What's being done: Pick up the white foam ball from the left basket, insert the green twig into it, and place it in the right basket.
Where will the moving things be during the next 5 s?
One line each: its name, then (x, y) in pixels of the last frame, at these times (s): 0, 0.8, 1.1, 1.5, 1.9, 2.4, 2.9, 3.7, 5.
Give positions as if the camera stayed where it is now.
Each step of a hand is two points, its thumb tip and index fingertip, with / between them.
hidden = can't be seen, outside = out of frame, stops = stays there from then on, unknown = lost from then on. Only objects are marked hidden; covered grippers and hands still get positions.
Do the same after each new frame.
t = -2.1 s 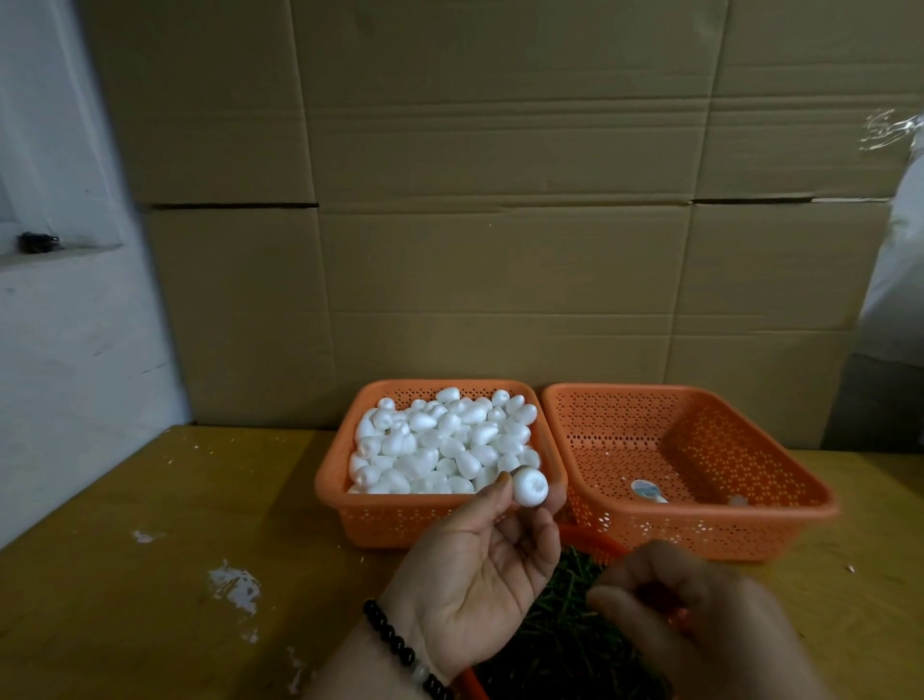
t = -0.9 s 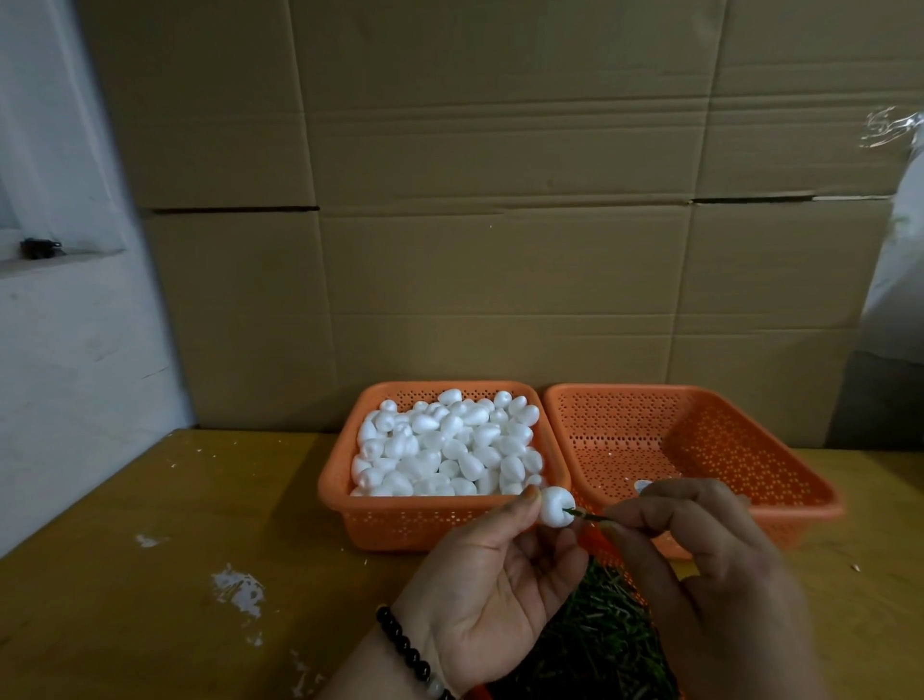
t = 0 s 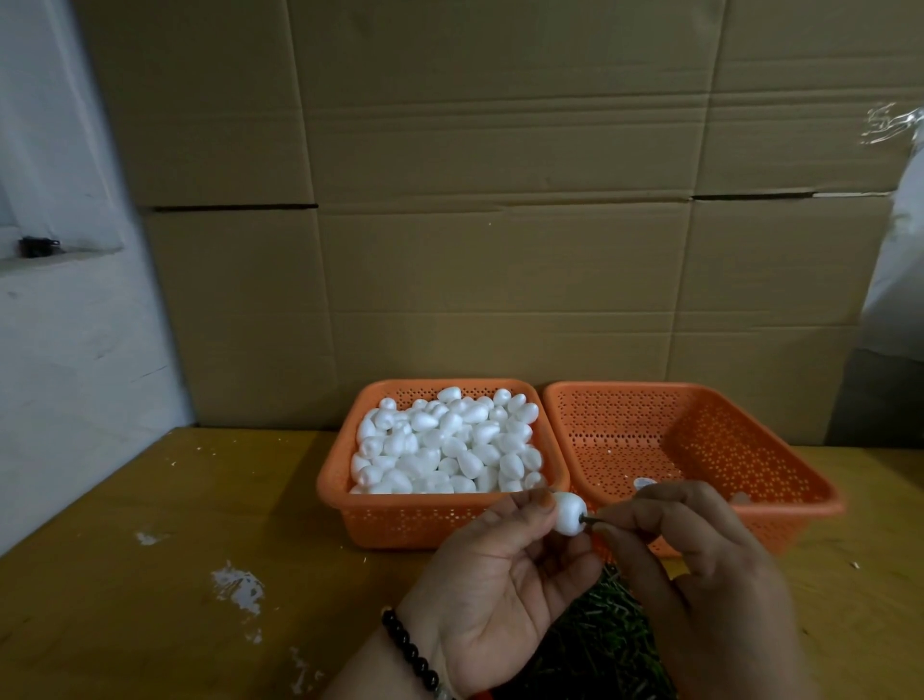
white foam ball: (567, 514) (553, 494) (550, 494) (560, 500) (566, 492) (593, 528) (634, 488) (649, 490) (668, 498)
green twig: (593, 521) (587, 524) (583, 527) (578, 531) (573, 535) (595, 574) (636, 520) hidden hidden
left hand: (569, 512)/(583, 492) (576, 519)/(567, 482) (574, 519)/(555, 475) (583, 515)/(567, 485) (562, 504)/(572, 478) (584, 531)/(599, 504) (567, 490)/(575, 500) (577, 537)/(576, 517) (509, 459)/(518, 446)
right hand: (599, 530)/(590, 519) (583, 559)/(594, 507) (578, 582)/(583, 522) (577, 586)/(587, 523) (581, 565)/(591, 521) (591, 528)/(565, 525) (637, 509)/(615, 492) (635, 476)/(650, 469) (531, 645)/(513, 611)

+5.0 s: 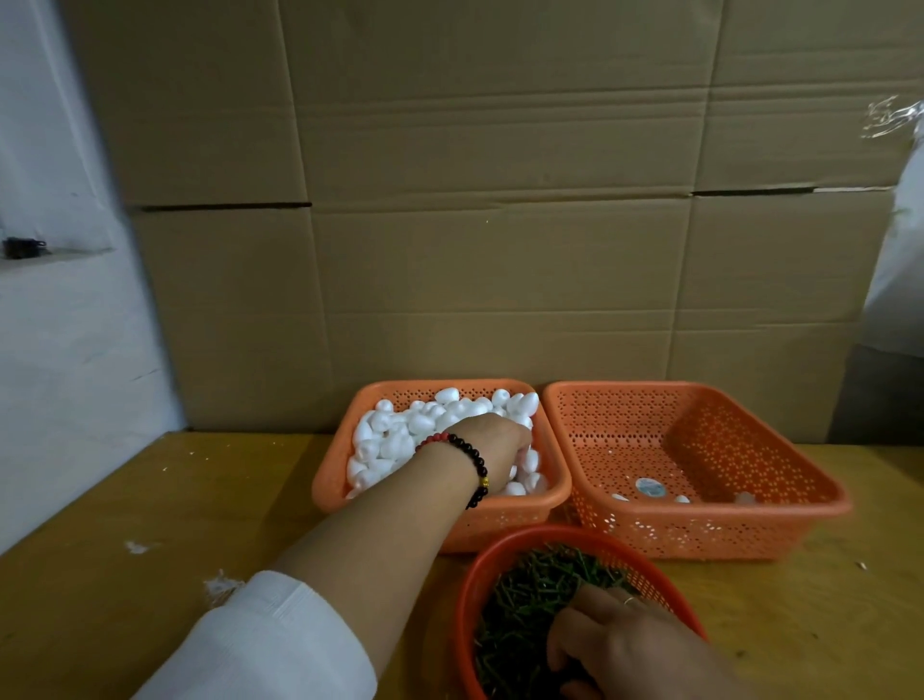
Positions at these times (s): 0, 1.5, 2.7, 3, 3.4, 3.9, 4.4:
white foam ball: hidden (493, 467) (507, 477) (520, 489) (519, 483) stops
left hand: (508, 461)/(518, 448) (512, 477)/(507, 447) (531, 517)/(516, 459) (541, 523)/(535, 476) (549, 511)/(527, 463) (553, 511)/(530, 465) (553, 511)/(537, 460)
right hand: (534, 655)/(515, 620) (470, 680)/(459, 638) (558, 652)/(564, 652) (546, 646)/(556, 644) (543, 649)/(556, 647) (544, 654)/(539, 630) (541, 650)/(554, 651)

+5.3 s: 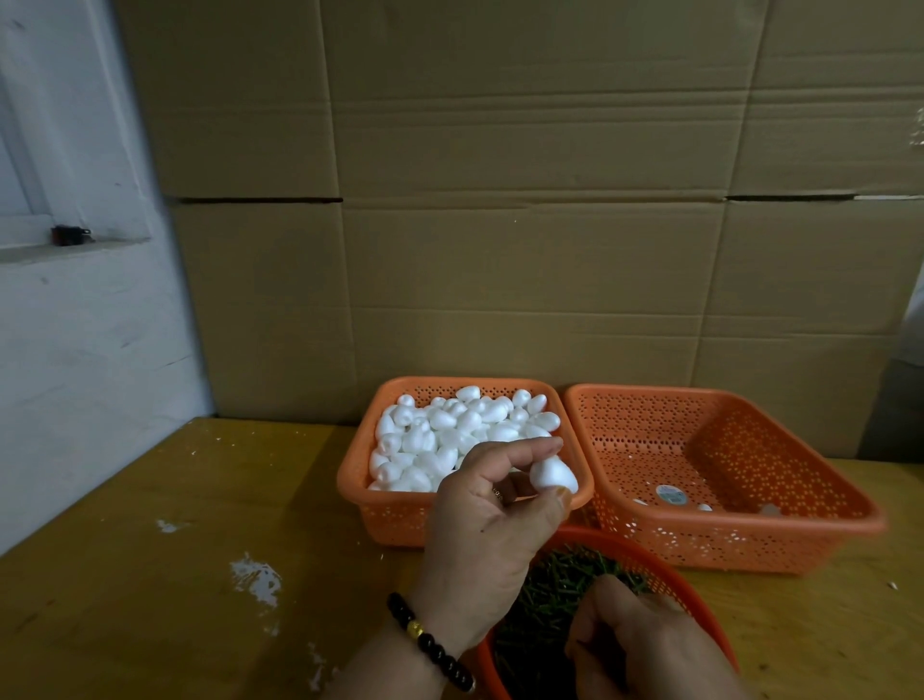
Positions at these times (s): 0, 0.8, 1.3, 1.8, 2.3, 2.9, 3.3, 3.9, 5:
white foam ball: (553, 476) (555, 482) (557, 482) (555, 470) (558, 481) (564, 490) (576, 500) (595, 518) (597, 518)
left hand: (572, 497)/(573, 440) (597, 510)/(568, 459) (583, 509)/(568, 464) (570, 485)/(570, 452) (556, 475)/(576, 472) (561, 486)/(590, 486) (577, 501)/(584, 479) (605, 528)/(599, 495) (614, 537)/(601, 499)
right hand: (557, 652)/(570, 651) (558, 651)/(569, 648) (580, 670)/(583, 627) (610, 570)/(587, 541) (636, 548)/(634, 553) (642, 549)/(640, 525) (644, 550)/(644, 533) (651, 545)/(640, 535) (626, 541)/(633, 523)

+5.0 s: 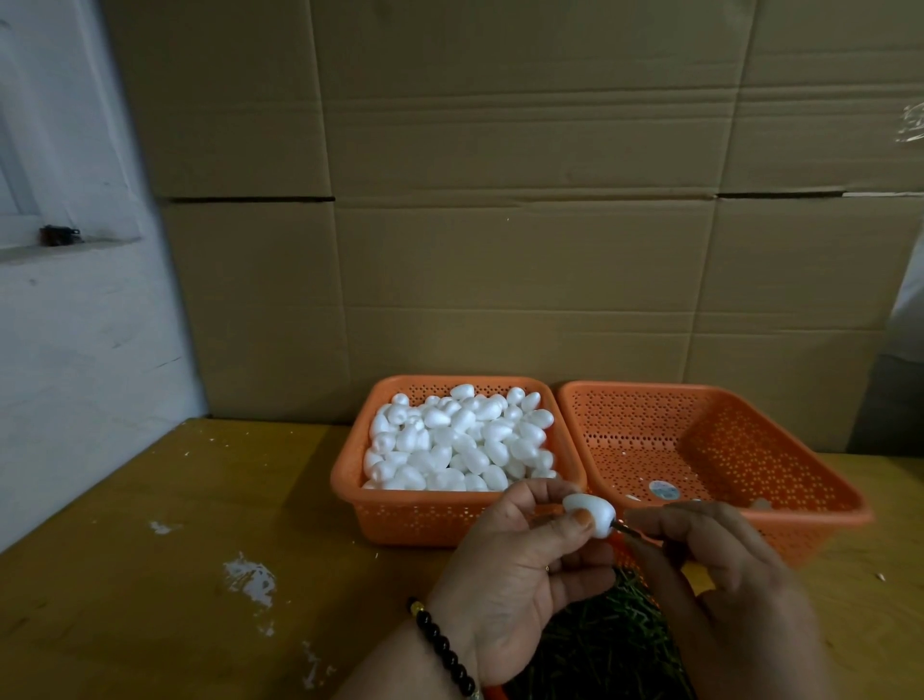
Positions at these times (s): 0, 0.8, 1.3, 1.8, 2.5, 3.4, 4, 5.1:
white foam ball: (589, 514) (545, 465) (540, 455) (533, 450) (523, 459) (589, 496) (620, 525) hidden
green twig: (630, 531) (581, 478) (569, 477) (552, 437) (523, 424) (584, 482) (603, 504) hidden
left hand: (605, 532)/(593, 495) (561, 488)/(544, 448) (548, 473)/(542, 419) (541, 456)/(563, 446) (524, 456)/(560, 454) (621, 526)/(578, 470) (636, 567)/(600, 494) (503, 459)/(499, 434)
right hand: (618, 536)/(625, 518) (600, 580)/(618, 527) (596, 586)/(611, 535) (593, 585)/(612, 532) (590, 596)/(607, 540) (591, 585)/(612, 519) (610, 561)/(610, 514) (640, 508)/(626, 480)

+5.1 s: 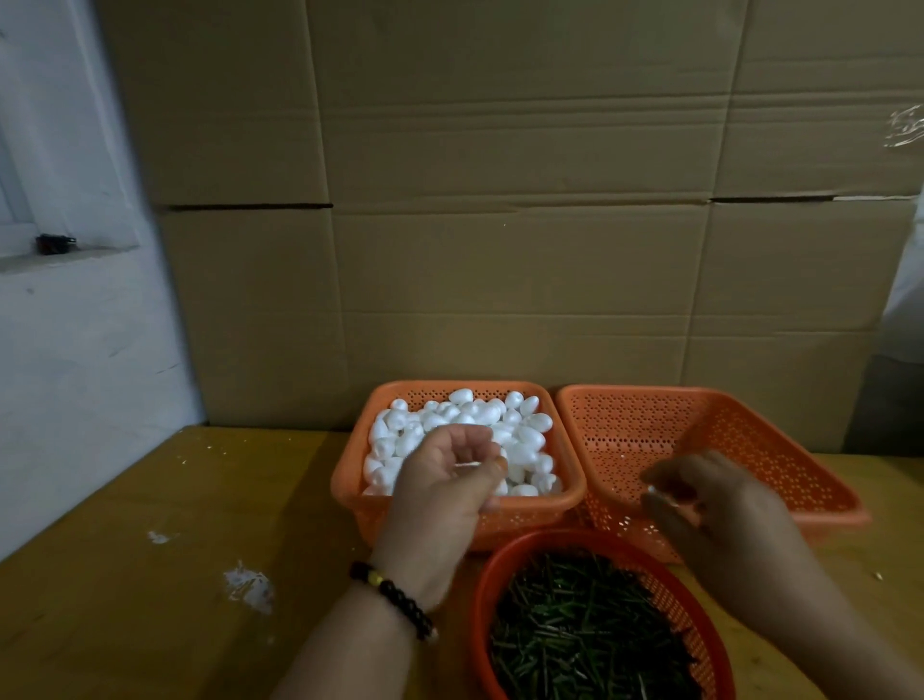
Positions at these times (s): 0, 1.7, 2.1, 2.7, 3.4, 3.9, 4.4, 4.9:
white foam ball: hidden (498, 434) (511, 445) (545, 479) (553, 492) (549, 487) (560, 488) (550, 468)
left hand: (503, 463)/(499, 439) (502, 447)/(495, 426) (528, 469)/(520, 447) (580, 506)/(550, 469) (580, 516)/(557, 476) (574, 508)/(554, 476) (589, 507)/(567, 470) (552, 478)/(558, 431)

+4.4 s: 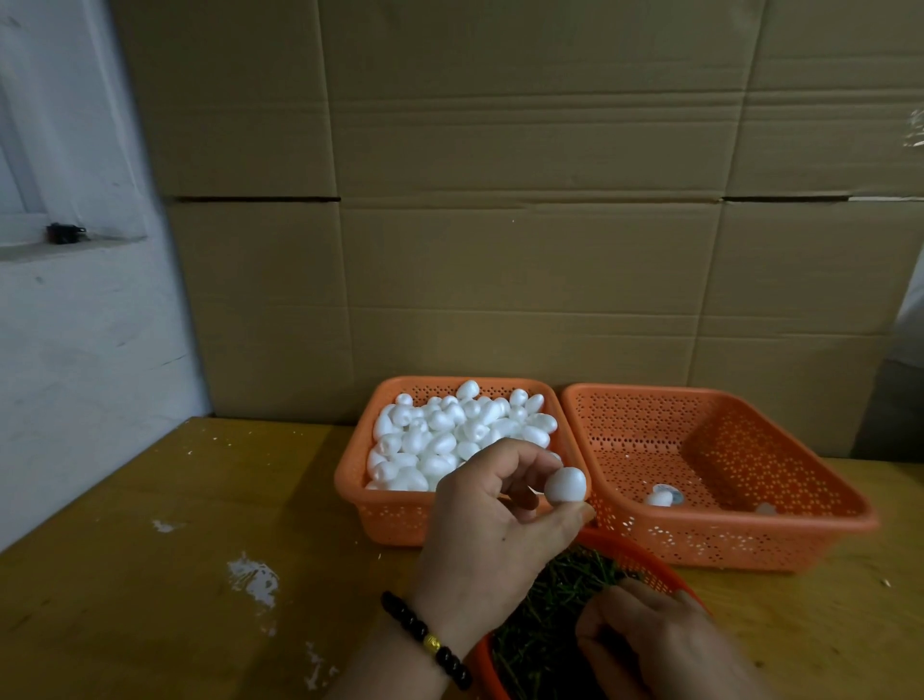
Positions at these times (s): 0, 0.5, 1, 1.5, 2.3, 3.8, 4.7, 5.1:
white foam ball: (564, 486) (555, 466) (548, 474) (560, 495) (581, 516) (599, 532) (595, 522) (567, 479)
green twig: hidden hidden hidden (618, 549) (628, 537) (633, 545) (636, 533) (589, 459)
left hand: (594, 507)/(572, 469) (556, 476)/(564, 429) (552, 491)/(569, 445) (567, 512)/(582, 470) (587, 535)/(599, 496) (602, 553)/(615, 514) (606, 539)/(611, 496) (577, 474)/(601, 474)
right hand: (580, 688)/(586, 666) (578, 664)/(570, 634) (605, 625)/(595, 600) (631, 571)/(626, 549) (647, 556)/(638, 538) (642, 556)/(631, 546) (626, 573)/(631, 507) (622, 579)/(625, 526)

